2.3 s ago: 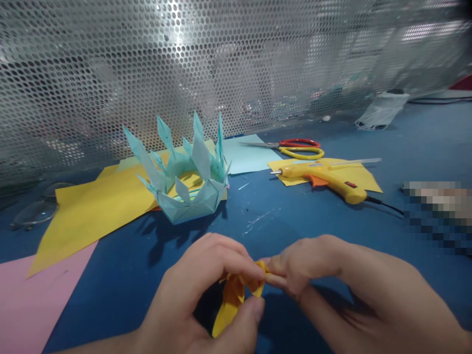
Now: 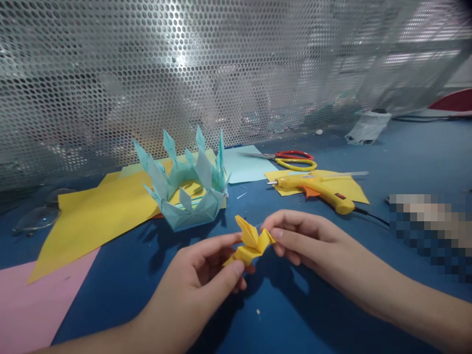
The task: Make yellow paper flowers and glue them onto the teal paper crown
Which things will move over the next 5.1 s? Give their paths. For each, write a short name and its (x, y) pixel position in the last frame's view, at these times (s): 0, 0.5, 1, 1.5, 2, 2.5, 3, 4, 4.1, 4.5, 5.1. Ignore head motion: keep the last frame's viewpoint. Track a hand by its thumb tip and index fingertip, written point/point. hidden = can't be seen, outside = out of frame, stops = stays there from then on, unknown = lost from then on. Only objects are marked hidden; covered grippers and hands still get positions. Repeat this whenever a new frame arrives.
yellow paper flower: (251, 246) (246, 236) (239, 234) (236, 234) (231, 235) stops
yellow hot glue gun: (314, 188) (316, 183) (306, 171) (303, 169) (303, 192) (301, 196) (297, 199) (303, 195) stops
left hand: (251, 261)/(254, 240) (246, 250)/(239, 239) (246, 246)/(230, 253) (238, 240)/(222, 252) (238, 243)/(219, 253) stops
right hand: (268, 229)/(261, 236) (306, 195)/(329, 196) (309, 187)/(309, 185) (289, 192)/(302, 193) (300, 211)/(324, 216) (305, 213)/(326, 222) (305, 215)/(323, 223) (316, 206)/(338, 223) (318, 205)/(339, 223) (320, 206)/(339, 223) (317, 203)/(333, 217)

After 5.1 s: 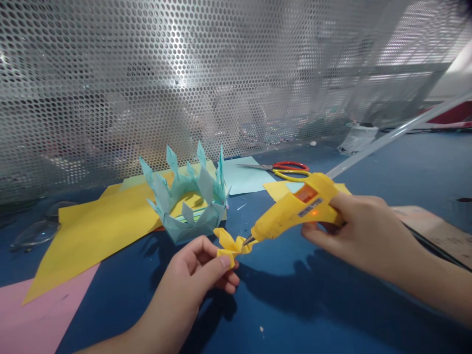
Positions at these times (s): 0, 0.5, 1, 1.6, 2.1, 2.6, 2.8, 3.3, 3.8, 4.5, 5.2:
yellow paper flower: (232, 247) (232, 247) (237, 249) (239, 252) (239, 253) (235, 251) (235, 251) (234, 250) (234, 249) (232, 247) (231, 234)
yellow hot glue gun: (300, 206) (299, 207) (318, 196) (310, 208) (310, 210) (314, 210) (316, 210) (317, 211) (321, 213) (327, 214) (341, 217)
left hand: (240, 254)/(221, 263) (242, 255)/(222, 264) (241, 259)/(224, 267) (249, 263)/(228, 270) (246, 265)/(227, 272) (243, 262)/(227, 269) (243, 261)/(226, 266) (242, 262)/(223, 268) (242, 258)/(225, 264) (242, 257)/(224, 263) (234, 247)/(222, 251)
right hand: (314, 216)/(330, 229) (314, 217)/(325, 226) (303, 206)/(329, 220) (320, 217)/(339, 233) (318, 216)/(338, 233) (317, 211)/(337, 236) (318, 210)/(338, 236) (323, 211)/(340, 237) (317, 212)/(332, 230) (316, 215)/(330, 228) (309, 219)/(319, 215)

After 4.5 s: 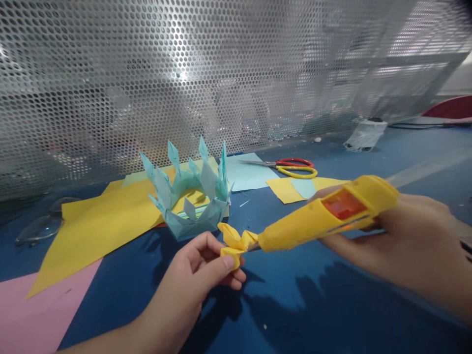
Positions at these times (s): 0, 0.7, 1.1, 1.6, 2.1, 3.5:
yellow paper flower: (235, 244) (234, 231) (231, 228) (260, 266) (268, 289) (290, 283)
yellow hot glue gun: (335, 211) (350, 214) (312, 186) (313, 195) (321, 198) (321, 198)
teal paper crown: (191, 201) (191, 201) (191, 201) (191, 201) (191, 201) (211, 198)
left hand: (246, 255)/(226, 260) (237, 244)/(224, 248) (233, 239)/(227, 238) (251, 259)/(245, 260) (264, 278)/(256, 281) (209, 224)/(185, 210)
right hand: (324, 212)/(338, 226) (315, 216)/(326, 212) (313, 203)/(328, 193) (302, 199)/(304, 199) (268, 275)/(262, 270) (292, 253)/(295, 263)

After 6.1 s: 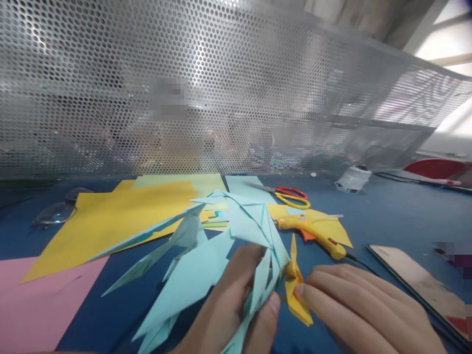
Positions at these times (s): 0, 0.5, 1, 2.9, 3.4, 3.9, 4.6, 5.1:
yellow paper flower: (294, 283) (289, 276) (282, 257) (331, 306) (332, 306) (299, 263) (298, 254) (303, 257)
teal paper crown: hidden hidden (226, 228) (254, 243) (249, 241) (244, 229) (258, 246) (258, 249)
right hand: (329, 315)/(282, 293) (331, 320)/(284, 289) (301, 273)/(286, 257) (348, 331)/(346, 336) (343, 309)/(331, 244) (293, 257)/(279, 265) (294, 232)/(269, 232) (298, 232)/(274, 224)

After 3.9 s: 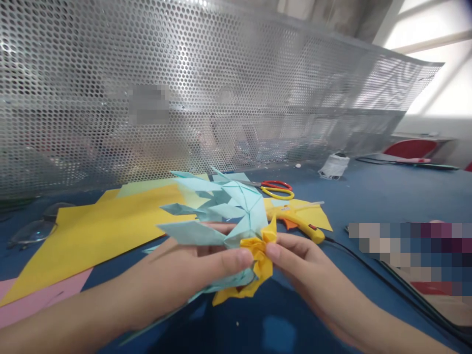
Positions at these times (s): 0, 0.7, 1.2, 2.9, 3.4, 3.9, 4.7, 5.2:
yellow paper flower: (260, 251) (270, 243) (272, 246) (249, 261) (249, 261) (245, 266) (255, 248) (255, 260)
teal paper crown: (218, 226) (230, 241) (228, 244) (213, 264) (213, 265) (208, 268) (213, 254) (214, 259)
left hand: (277, 248)/(276, 232) (231, 209)/(259, 212) (226, 203)/(265, 216) unknown
right hand: (260, 247)/(250, 256) (265, 223)/(245, 226) (267, 222)/(247, 218) (253, 267)/(241, 256) (250, 265)/(241, 256) (255, 264)/(239, 249) (261, 263)/(246, 237) (254, 264)/(240, 266)

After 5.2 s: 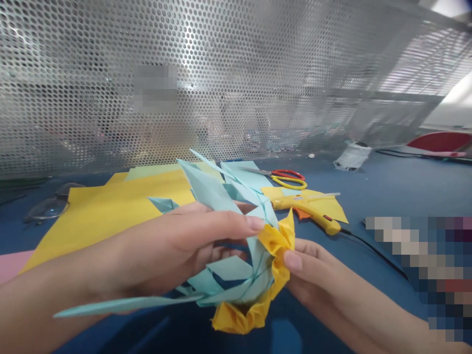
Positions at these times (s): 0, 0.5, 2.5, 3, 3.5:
yellow paper flower: (279, 244) (282, 259) (279, 268) stops
teal paper crown: (230, 241) (229, 237) (232, 228) stops
right hand: (275, 249)/(258, 250) (270, 274)/(249, 263) (275, 276)/(250, 258) (276, 275)/(251, 258) (276, 272)/(253, 258)

